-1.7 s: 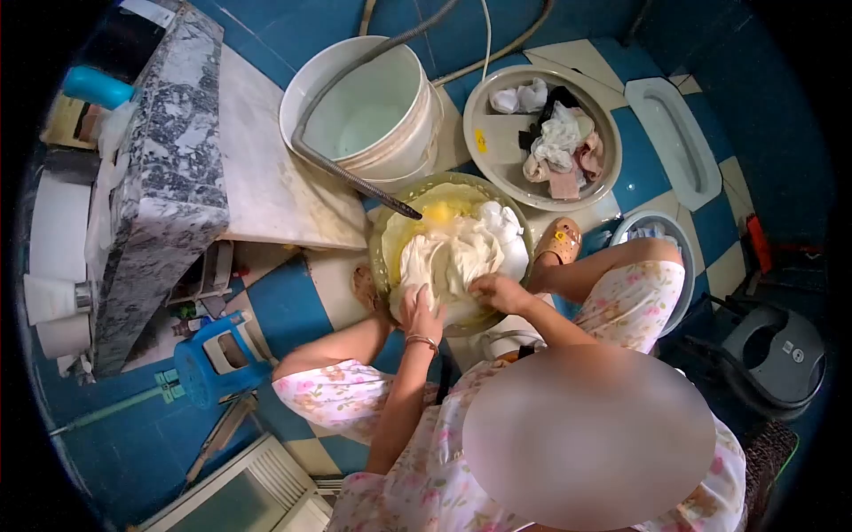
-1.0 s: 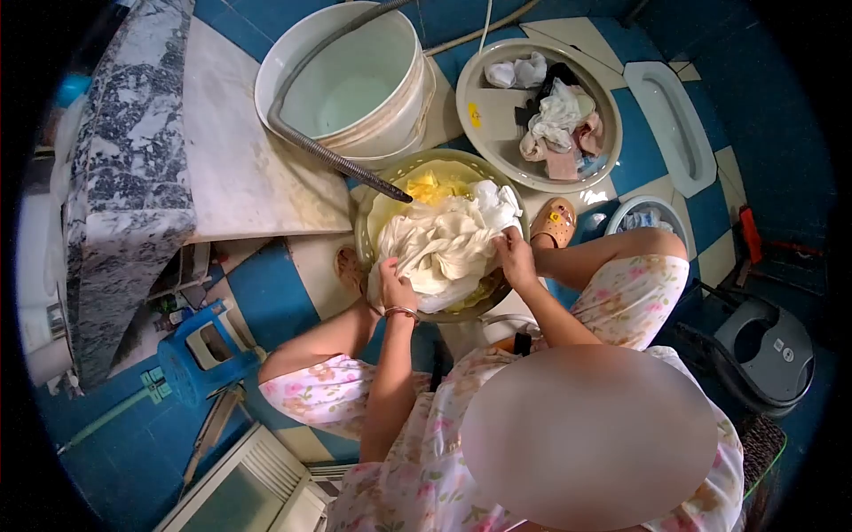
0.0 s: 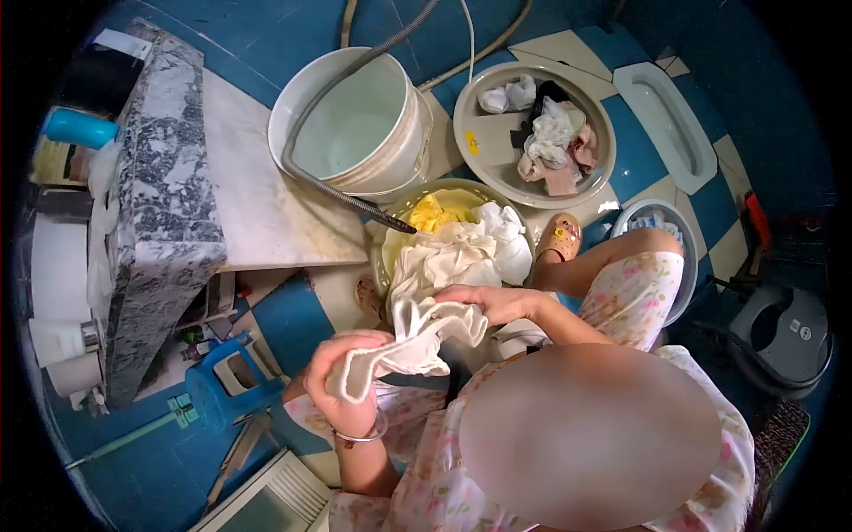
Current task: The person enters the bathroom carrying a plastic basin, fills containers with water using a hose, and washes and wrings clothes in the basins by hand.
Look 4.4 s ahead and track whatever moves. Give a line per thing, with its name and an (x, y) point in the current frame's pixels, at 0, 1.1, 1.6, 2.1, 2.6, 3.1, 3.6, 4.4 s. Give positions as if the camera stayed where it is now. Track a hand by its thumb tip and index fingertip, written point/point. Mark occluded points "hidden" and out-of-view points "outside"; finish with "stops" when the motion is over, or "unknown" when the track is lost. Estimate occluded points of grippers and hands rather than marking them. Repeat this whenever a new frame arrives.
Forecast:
cream garment: (433, 306) (444, 257) (454, 256) (452, 272) (468, 260) (461, 269) (437, 254) (369, 315)
left hand: (373, 356)/(365, 346) (437, 257)/(430, 255) (413, 253)/(426, 244) (420, 265)/(433, 264) (425, 268)/(430, 266) (433, 277)/(439, 274) (453, 252)/(428, 225) (291, 320)/(253, 279)
right hand: (461, 326)/(435, 302) (449, 249)/(460, 234) (428, 293)/(427, 270) (443, 247)/(445, 238) (431, 262)/(435, 258) (443, 267)/(444, 262) (472, 262)/(455, 200) (447, 234)/(432, 222)

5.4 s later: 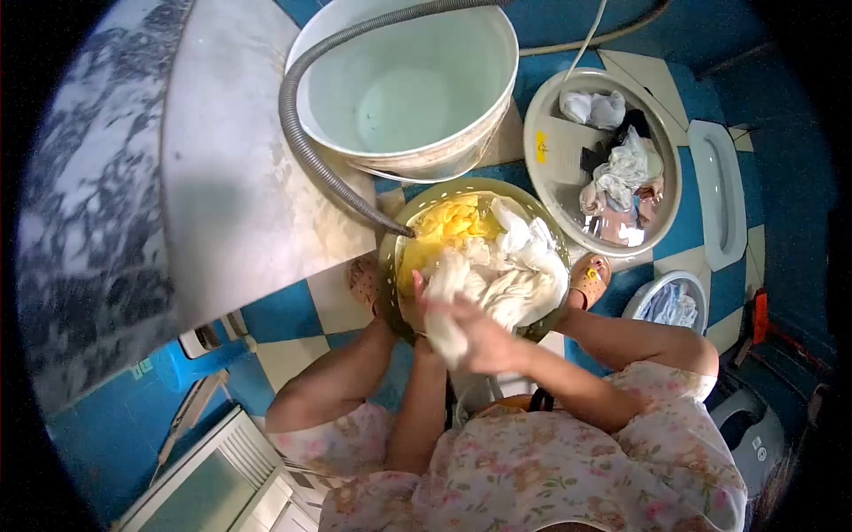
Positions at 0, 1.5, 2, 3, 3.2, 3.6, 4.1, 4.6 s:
cream garment: (477, 290) (464, 284) (463, 280) (463, 279) (463, 277) (471, 276) (471, 279) (460, 280)
grey corrugated hose: (328, 44) (356, 29) (357, 28) (363, 21) (376, 29) (399, 29) (400, 20) (372, 29)
left hand: (419, 273)/(443, 267) (366, 176)/(345, 176) (374, 187)/(349, 188) (357, 174)/(345, 190) (326, 122)/(312, 136) (319, 134)/(308, 136) (334, 161)/(307, 153) (336, 184)/(304, 165)
right hand: (451, 358)/(429, 312) (498, 278)/(499, 277) stops

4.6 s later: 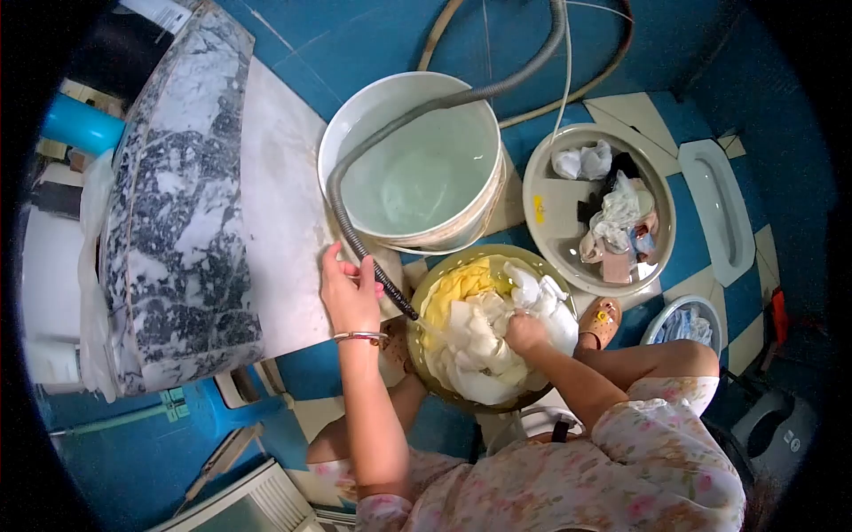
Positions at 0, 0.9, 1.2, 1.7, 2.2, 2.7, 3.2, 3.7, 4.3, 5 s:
cream garment: (479, 335) (482, 339) (479, 347) (458, 453) (484, 379) (491, 342) (481, 356) (462, 468) (514, 452) (438, 486)
grey corrugated hose: (383, 132) (361, 161) stops
left hand: (368, 260)/(343, 245) (485, 367)/(468, 359) (470, 363)/(462, 355) (433, 427)/(462, 400) (461, 373)/(473, 366) (487, 352)/(456, 341) (475, 367)/(473, 359) (479, 455)/(465, 423) (517, 448)/(490, 412) outside
right hand: (510, 331)/(514, 329) (494, 355)/(491, 335) (491, 349)/(489, 325) (450, 519)/(439, 487) (486, 366)/(495, 341) (510, 348)/(508, 334) (488, 381)/(478, 341) (451, 489)/(452, 475) (533, 480)/(514, 459) (552, 438)/(540, 396)

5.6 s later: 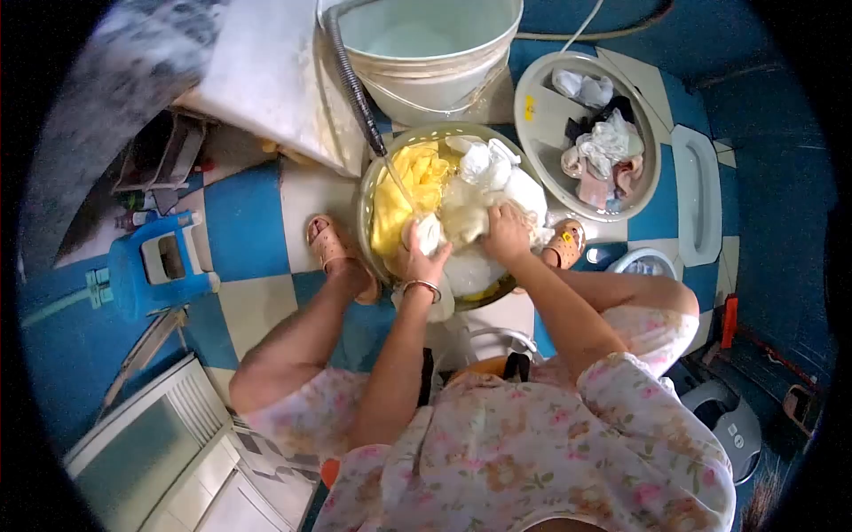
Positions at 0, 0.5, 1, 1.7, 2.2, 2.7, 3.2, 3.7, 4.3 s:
cream garment: (459, 229) (449, 238) (457, 234) (458, 222) (458, 238) (495, 290) (446, 285) (443, 242) (438, 241)
left hand: (447, 246)/(413, 220) (436, 233)/(433, 226) (413, 248)/(436, 236) (409, 234)/(433, 224) (427, 252)/(446, 250) (491, 296)/(478, 267) (446, 349)/(423, 294) (417, 284)/(391, 258) (428, 259)/(408, 249)
right hand: (482, 237)/(490, 208) (474, 227)/(475, 220) (430, 287)/(429, 264) (434, 248)/(437, 209) (436, 232)/(450, 222) (510, 322)/(498, 283) (483, 276)/(474, 242) (501, 204)/(497, 191) (461, 229)/(462, 217)

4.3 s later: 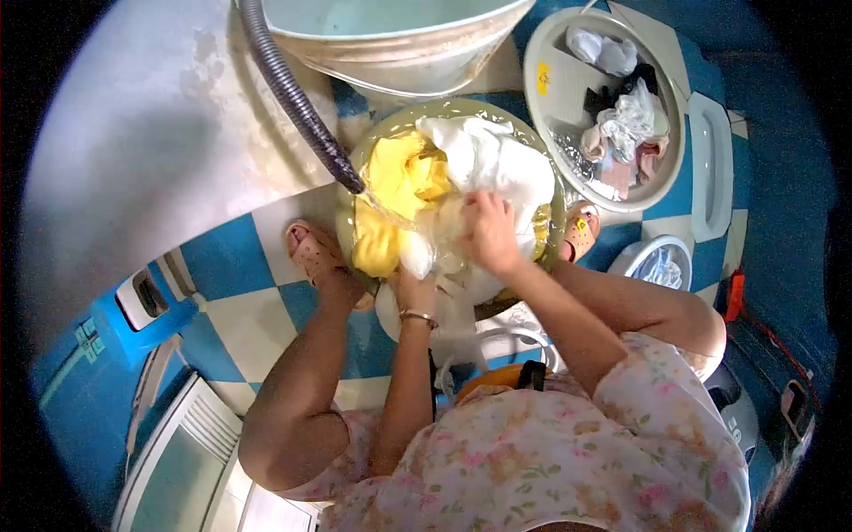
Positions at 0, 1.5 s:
cream garment: (439, 250) (446, 288)
left hand: (429, 269)/(404, 257) (341, 237)/(366, 230)
right hand: (466, 238)/(467, 223) (431, 355)/(417, 332)

